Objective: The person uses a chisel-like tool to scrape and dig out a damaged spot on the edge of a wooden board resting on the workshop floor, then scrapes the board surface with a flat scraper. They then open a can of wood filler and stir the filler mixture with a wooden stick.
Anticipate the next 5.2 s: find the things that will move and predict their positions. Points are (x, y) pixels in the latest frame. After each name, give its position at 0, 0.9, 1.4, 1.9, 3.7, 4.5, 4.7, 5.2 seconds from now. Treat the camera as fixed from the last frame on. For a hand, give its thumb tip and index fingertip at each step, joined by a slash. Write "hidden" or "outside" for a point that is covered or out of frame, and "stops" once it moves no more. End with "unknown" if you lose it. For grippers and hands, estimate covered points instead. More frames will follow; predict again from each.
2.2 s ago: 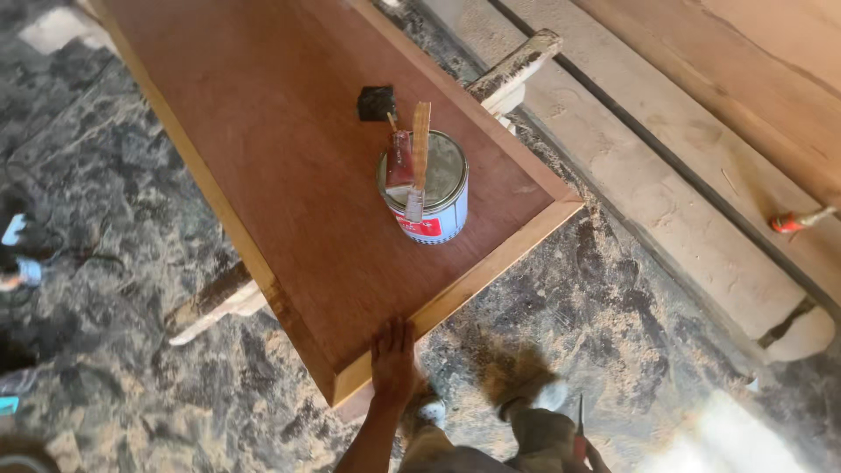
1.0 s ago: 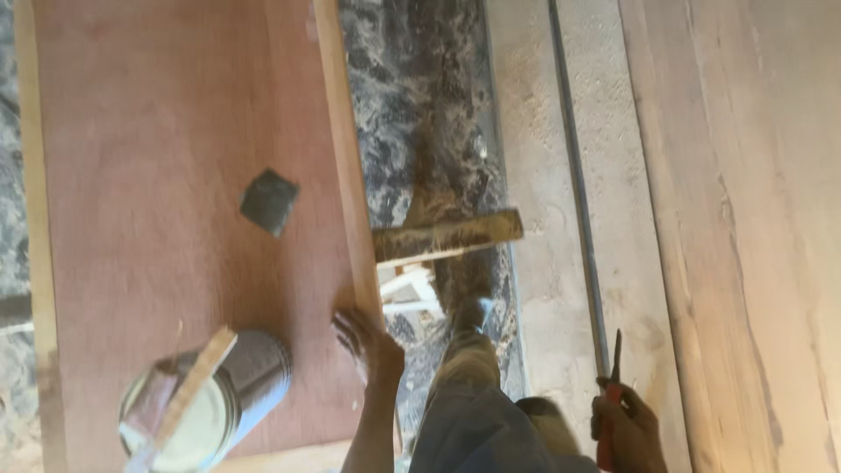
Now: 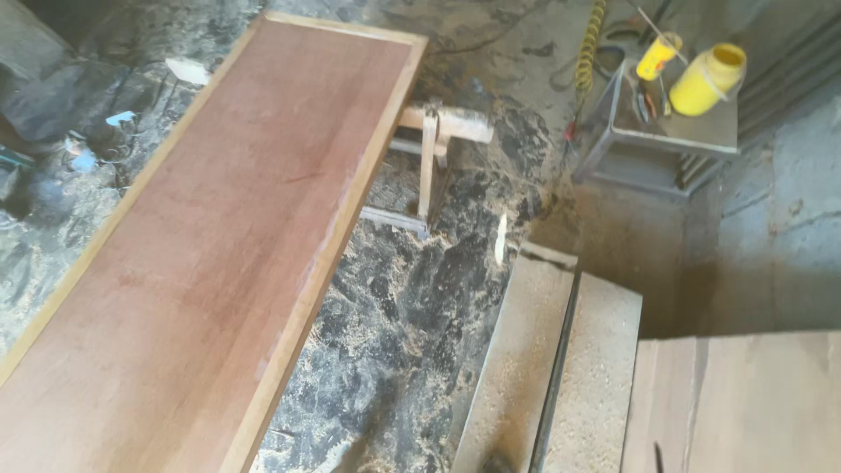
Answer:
red-handled chisel: (533, 470) (598, 112) (535, 49) hidden (629, 102) hidden hidden hidden
small piece of sandpaper: hidden hidden hidden hidden hidden (450, 127) (378, 196) (279, 378)
left hand: (403, 450)/(392, 422) (471, 86)/(471, 87) (434, 53)/(422, 51) (424, 68)/(416, 72) (430, 83)/(419, 75) (389, 209)/(356, 208) (415, 305)/(411, 312) (380, 428)/(374, 438)

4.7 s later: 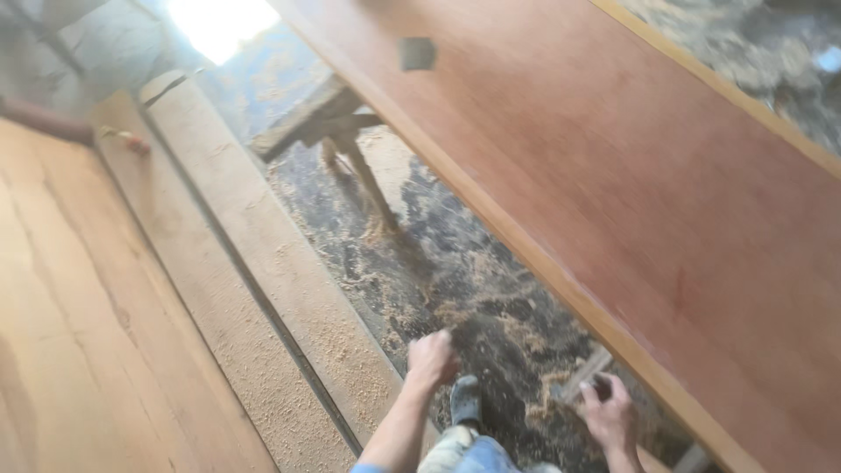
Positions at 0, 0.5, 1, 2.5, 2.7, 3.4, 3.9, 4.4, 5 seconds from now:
flat metal scraper blade: (417, 54) (417, 54) (417, 58) (160, 41) (190, 40) (219, 9) (223, 27) (226, 19) (217, 12)
flat metal scraper blade: hidden hidden hidden (418, 88) (420, 92) (416, 86) (410, 93) (332, 47) (335, 46)
small piece of sandpaper: (601, 388) (450, 196) hidden hidden hidden hidden hidden hidden hidden
left hand: (450, 351)/(447, 343) (363, 261)/(363, 252) (208, 237)/(212, 246) (156, 38)/(191, 55) (184, 39)/(216, 54) (215, 12)/(241, 19) (218, 30)/(242, 35) (219, 26)/(247, 30) (214, 16)/(241, 22)
right hand: (578, 375)/(594, 364) (436, 181)/(438, 195) (402, 62)/(454, 61) (400, 91)/(416, 106) (398, 94)/(421, 110) (397, 87)/(432, 98) (396, 88)/(427, 101) (337, 48)/(336, 46) (336, 49)/(339, 46)

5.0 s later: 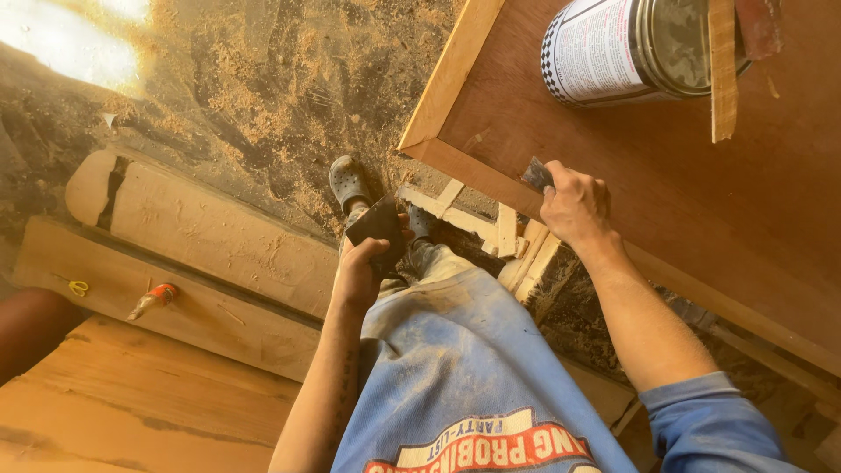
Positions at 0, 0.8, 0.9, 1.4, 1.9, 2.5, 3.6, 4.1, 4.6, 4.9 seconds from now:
flat metal scraper blade: (377, 231) (413, 241) (409, 247) (273, 215) (113, 122) (11, 77) outside outside outside outside
flat metal scraper blade: (537, 175) hidden hidden hidden hidden hidden hidden hidden outside outside
left hand: (380, 244)/(390, 206) (436, 258)/(413, 194) (431, 272)/(410, 205) (322, 227)/(275, 154) (156, 162)/(108, 79) (49, 79)/(6, 0) outside outside outside outside
right hand: (548, 186)/(545, 174) (444, 307)/(415, 298) (437, 302)/(410, 295) (280, 233)/(240, 235) outside outside outside unknown

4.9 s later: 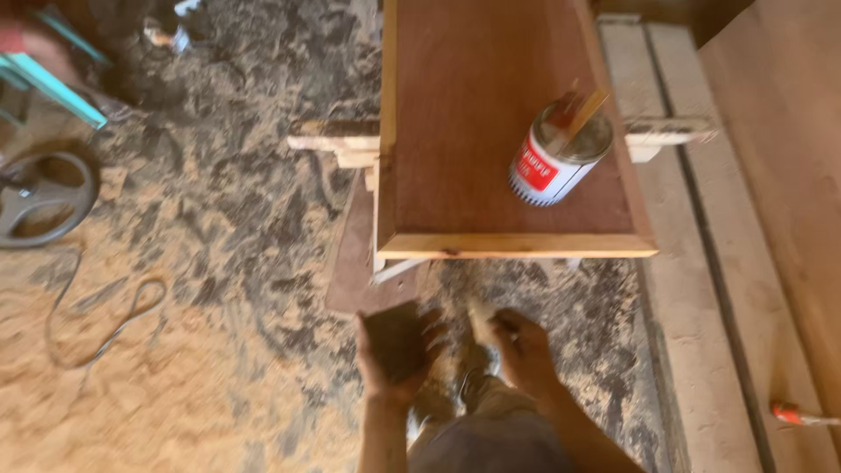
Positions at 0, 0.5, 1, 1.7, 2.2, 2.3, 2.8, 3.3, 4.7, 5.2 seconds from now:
flat metal scraper blade: (394, 340) (457, 274) (509, 228) (535, 173) (457, 170) (462, 163) (464, 173) (466, 199) hidden (604, 342)
flat metal scraper blade: (482, 323) (488, 341) (541, 305) (543, 252) hidden hidden hidden hidden (652, 336) (651, 349)
small piece of sandpaper: hidden (469, 315) (520, 269) (528, 213) (494, 115) (492, 107) hidden hidden hidden hidden
left hand: (352, 317)/(415, 305) (395, 277)/(454, 233) (444, 244)/(507, 193) (508, 201)/(540, 161) (462, 187)/(479, 170) (466, 181)/(481, 159) (459, 200)/(472, 169) (470, 224)/(475, 211) unknown
right hand: (493, 321)/(489, 322) (490, 343)/(472, 314) (533, 307)/(524, 268) (532, 247)/(534, 203) (493, 155)/(496, 116) (494, 145)/(502, 106) (481, 128)/(487, 90) (484, 151)/(498, 118) (656, 319)/(686, 307) (672, 346)/(664, 335)

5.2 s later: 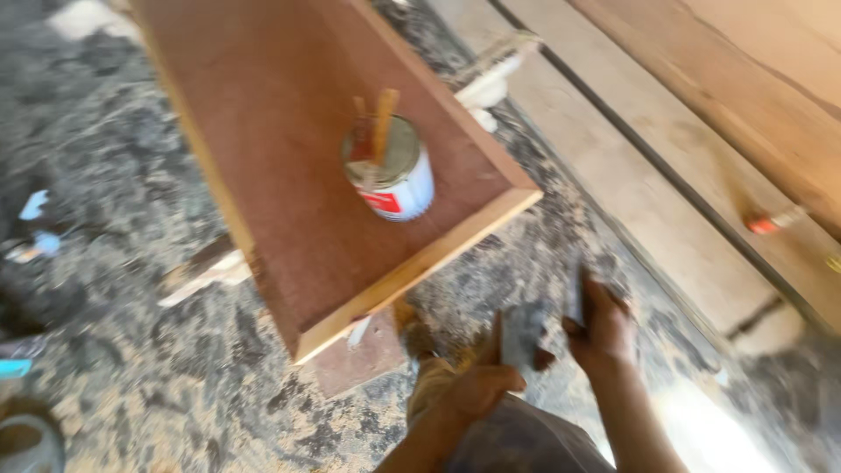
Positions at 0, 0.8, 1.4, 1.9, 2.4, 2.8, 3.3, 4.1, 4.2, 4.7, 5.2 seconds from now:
flat metal scraper blade: (522, 336) (546, 330) (580, 359) (568, 319) (605, 360) (575, 343) (578, 340) (603, 314) (612, 320) (581, 307) (589, 326)
flat metal scraper blade: (581, 297) (571, 325) (642, 318) (630, 438) outside (681, 382) (670, 363) (648, 321) (656, 327) hidden hidden
small piece of sandpaper: hidden hidden hidden hidden hidden hidden (592, 355) (596, 351) (597, 350) (600, 348) (574, 357)
left hand: (515, 377)/(530, 323) (574, 364)/(560, 321) (587, 420)/(592, 319) (597, 395)/(589, 301) (588, 424)/(625, 327) (580, 357)/(570, 307) (572, 365)/(584, 331) (625, 368)/(651, 294) (617, 361)/(647, 289) (584, 350)/(599, 272) (602, 370)/(625, 293)
right hand: (594, 286)/(587, 274) (580, 303)/(563, 300) (661, 294)/(649, 289) (642, 393)/(630, 380) (688, 440)/(678, 402) (688, 377)/(706, 369) (604, 372)/(595, 356) (617, 365)/(632, 346) (621, 365)/(612, 347) (630, 376)/(631, 384) (591, 394)/(596, 358)

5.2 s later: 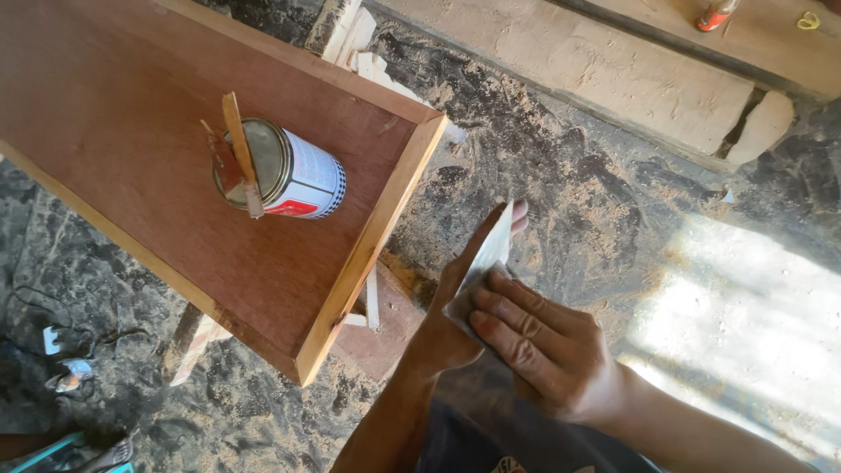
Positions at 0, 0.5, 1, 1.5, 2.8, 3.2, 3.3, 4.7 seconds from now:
flat metal scraper blade: (485, 260) (456, 278) (449, 256) (440, 258) (419, 263) (424, 280) (418, 280) (427, 281)
small piece of sandpaper: (474, 302) (468, 247) (429, 297) hidden (412, 307) (422, 297) (421, 286) (406, 314)
left hand: (513, 298)/(508, 208) (469, 305)/(463, 224) (470, 292)/(455, 235) (457, 289)/(449, 235) (445, 300)/(437, 214) (449, 305)/(446, 235) (440, 307)/(439, 239) (434, 317)/(430, 248)
right hand: (512, 326)/(485, 300) (502, 283)/(487, 254) (475, 295)/(444, 271) (456, 305)/(431, 294) (462, 310)/(436, 293) (453, 321)/(431, 302) (457, 308)/(431, 288) (435, 320)/(408, 305)

